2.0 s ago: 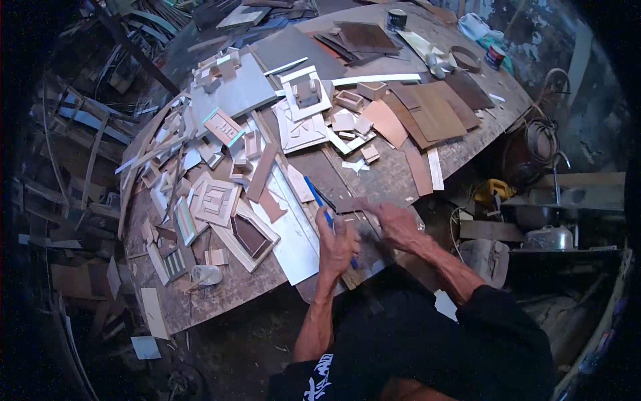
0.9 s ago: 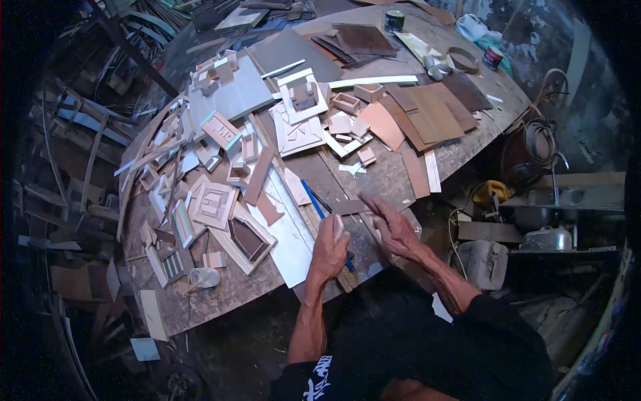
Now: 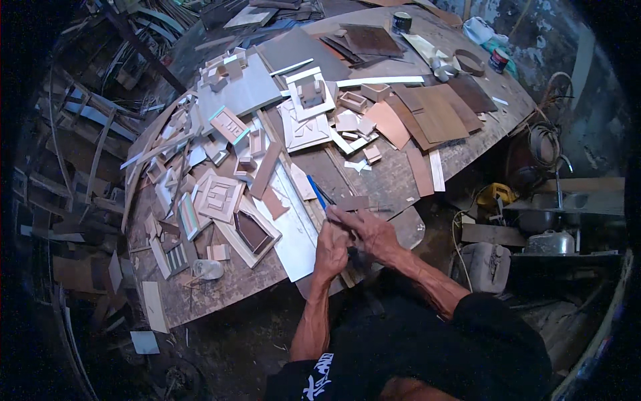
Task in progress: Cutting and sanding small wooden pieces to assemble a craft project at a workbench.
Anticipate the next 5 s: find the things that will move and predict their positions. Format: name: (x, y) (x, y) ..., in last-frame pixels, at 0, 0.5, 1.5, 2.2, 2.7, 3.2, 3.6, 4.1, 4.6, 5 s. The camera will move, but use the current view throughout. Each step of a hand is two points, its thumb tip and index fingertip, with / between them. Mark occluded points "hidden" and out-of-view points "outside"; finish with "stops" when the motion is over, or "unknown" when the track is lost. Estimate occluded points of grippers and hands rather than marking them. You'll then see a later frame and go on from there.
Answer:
small square wooden piece: (338, 223) (344, 222) (343, 222) (348, 222) (335, 215) (340, 222) (361, 222) (347, 223) (350, 224) (353, 219)
dark red sandpaper roll: (342, 218) (347, 217) (361, 209) (363, 198) (358, 214) (371, 200) (366, 193) (362, 213) (357, 211) (367, 209)
left hand: (344, 233)/(343, 221) (349, 231)/(348, 221) (338, 236)/(337, 213) (344, 218)/(343, 218) (337, 215)/(333, 209) (332, 223)/(329, 214) (362, 231)/(363, 228) (353, 228)/(356, 225) (356, 226)/(360, 225) (358, 226)/(361, 223)
right hand: (357, 233)/(338, 212) (354, 237)/(344, 209) (379, 223)/(357, 206) (376, 215)/(357, 198) (372, 224)/(358, 202) (371, 213)/(361, 193) (371, 209)/(367, 185) (371, 234)/(355, 211) (370, 227)/(354, 208) (371, 229)/(363, 204)

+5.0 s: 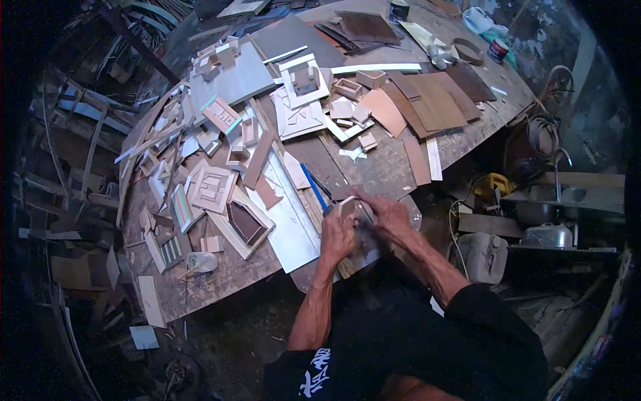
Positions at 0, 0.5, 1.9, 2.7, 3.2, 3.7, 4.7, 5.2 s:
small square wooden piece: (348, 209) (342, 215) (340, 203) (358, 210) (339, 195) (327, 197) (344, 186) (350, 174)
dark red sandpaper roll: (363, 197) (372, 188) (352, 207) (371, 186) (346, 215) (342, 216) (394, 187) (390, 160)
left hand: (354, 215)/(356, 212) (336, 204)/(349, 201) (333, 196)/(337, 197) (352, 210)/(341, 202) (326, 192)/(335, 202) (322, 202)/(327, 206) (332, 181)/(325, 179) (342, 176)/(336, 172)
right hand: (367, 219)/(358, 192) (385, 202)/(369, 178) (364, 223)/(345, 200) (375, 202)/(371, 176) (360, 225)/(342, 203) (349, 224)/(339, 199) (397, 197)/(397, 182) (381, 156)/(387, 156)

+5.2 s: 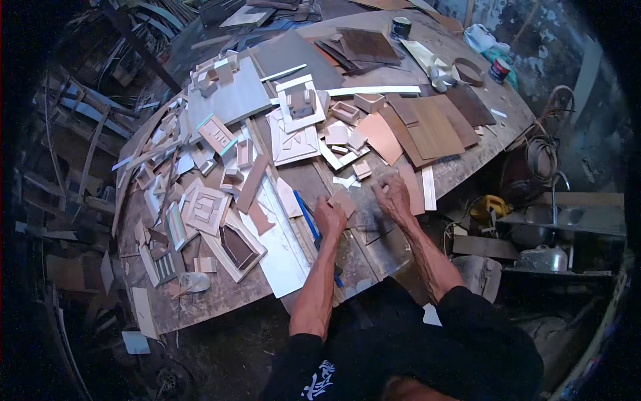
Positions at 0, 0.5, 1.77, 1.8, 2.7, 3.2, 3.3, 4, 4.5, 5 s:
dark red sandpaper roll: (384, 190) (392, 207) stops
blue-bladed hand saw: (314, 234) (314, 234) (314, 234) (314, 234) (314, 234) (314, 234) (314, 234) (327, 227) (339, 287) (345, 302)
pale rectangular wooden frame: (301, 103) (301, 103) (301, 103) (301, 103) (297, 187) (295, 300) (293, 300) (297, 294) stops
small boxy wooden assembly: (301, 101) (301, 101) (345, 94) (345, 93) (348, 99) (348, 99) (348, 99) (348, 99) (348, 99) hidden
left hand: (336, 203)/(330, 199) (338, 208)/(327, 199) (312, 264)/(307, 253) (311, 265)/(307, 255) (297, 219)/(281, 204) (317, 274)/(316, 265) (312, 273)/(309, 270) (311, 265)/(304, 263) stops
right hand: (375, 186)/(381, 185) (320, 118)/(323, 91) (346, 106)/(358, 85) (343, 105)/(355, 86) (351, 192)/(350, 196) (328, 269)/(330, 271) (327, 258)/(328, 263) (340, 247)/(346, 241) (357, 305)/(357, 293) (358, 314)/(354, 293)

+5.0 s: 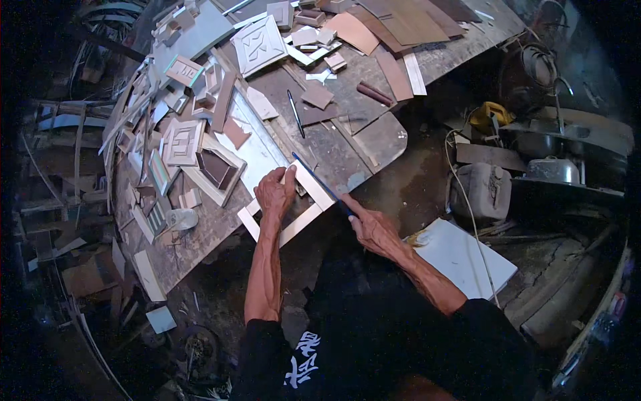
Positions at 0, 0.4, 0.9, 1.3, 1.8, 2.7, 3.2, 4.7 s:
blue-bladed hand saw: (330, 192) (333, 200) (326, 188) (326, 194) (313, 177) (317, 178) (314, 175) (341, 142)
pale rectangular wooden frame: (287, 208) (284, 206) (282, 207) (281, 208) (282, 205) (281, 204) (278, 202) (323, 206)
left hand: (292, 169)/(287, 172) (293, 165)/(287, 173) (292, 166)/(287, 174) (293, 167)/(286, 175) (296, 163)/(289, 176) (294, 164)/(288, 175) (295, 163)/(288, 173) (308, 179)/(297, 155)
right hand: (356, 218)/(347, 193) (347, 220)/(345, 210) (347, 223)/(339, 194) (348, 225)/(338, 195) (337, 214)/(324, 180) (333, 214)/(325, 183) (329, 208)/(321, 178) (338, 192)/(342, 186)

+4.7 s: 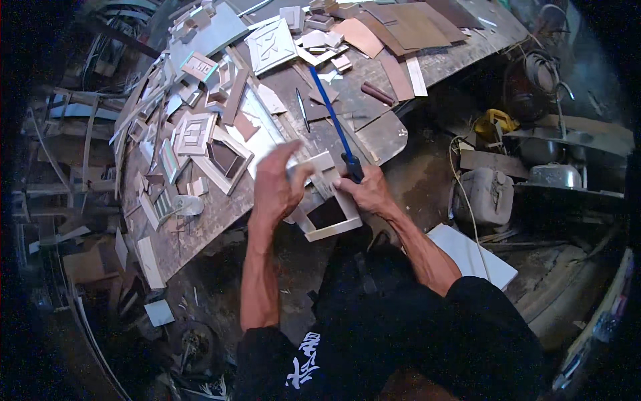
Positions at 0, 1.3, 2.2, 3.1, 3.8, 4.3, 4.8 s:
blue-bladed hand saw: (340, 135) (333, 183) (335, 204) (334, 198) (330, 203) (368, 177) (354, 154)
pale rectangular wooden frame: (322, 198) (273, 194) (273, 191) (274, 191) (272, 190) (280, 192) (289, 196)
left hand: (308, 168)/(299, 145) (312, 181)/(300, 199) (313, 181)/(295, 199) (314, 180)/(297, 199) (309, 181)/(292, 199) (292, 156)/(301, 166) (262, 160)/(272, 154)
right hand: (336, 183)/(341, 178) (347, 207)/(347, 187) (347, 226)/(351, 221) (343, 220)/(352, 217) (338, 225)/(345, 223) (361, 206)/(358, 214) (333, 195)/(334, 194)

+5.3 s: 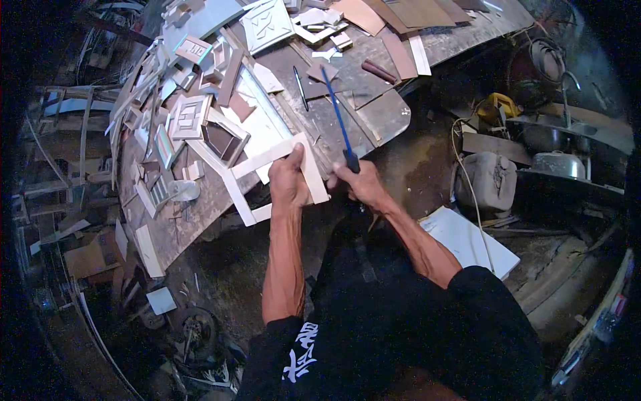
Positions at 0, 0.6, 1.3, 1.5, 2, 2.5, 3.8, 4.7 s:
blue-bladed hand saw: (345, 135) (350, 138) (340, 160) (337, 166) (337, 185) (332, 177) (327, 170) (327, 172)
pale rectangular wooden frame: (274, 180) (278, 178) (265, 174) (269, 170) (275, 169) (275, 166) stops
left hand: (301, 145)/(310, 142) (291, 135)/(299, 129) (310, 172)/(311, 165) (313, 166)/(310, 168) (316, 169)/(303, 175) (317, 167)/(304, 173) (313, 164)/(300, 171) (313, 163)/(299, 170)
right hand: (334, 163)/(334, 180) (334, 176)/(335, 186) (351, 170)/(349, 173) (348, 196)/(355, 195) (347, 208)/(355, 206) (342, 197)/(349, 196) (337, 191)/(341, 192) (336, 191)/(342, 190)

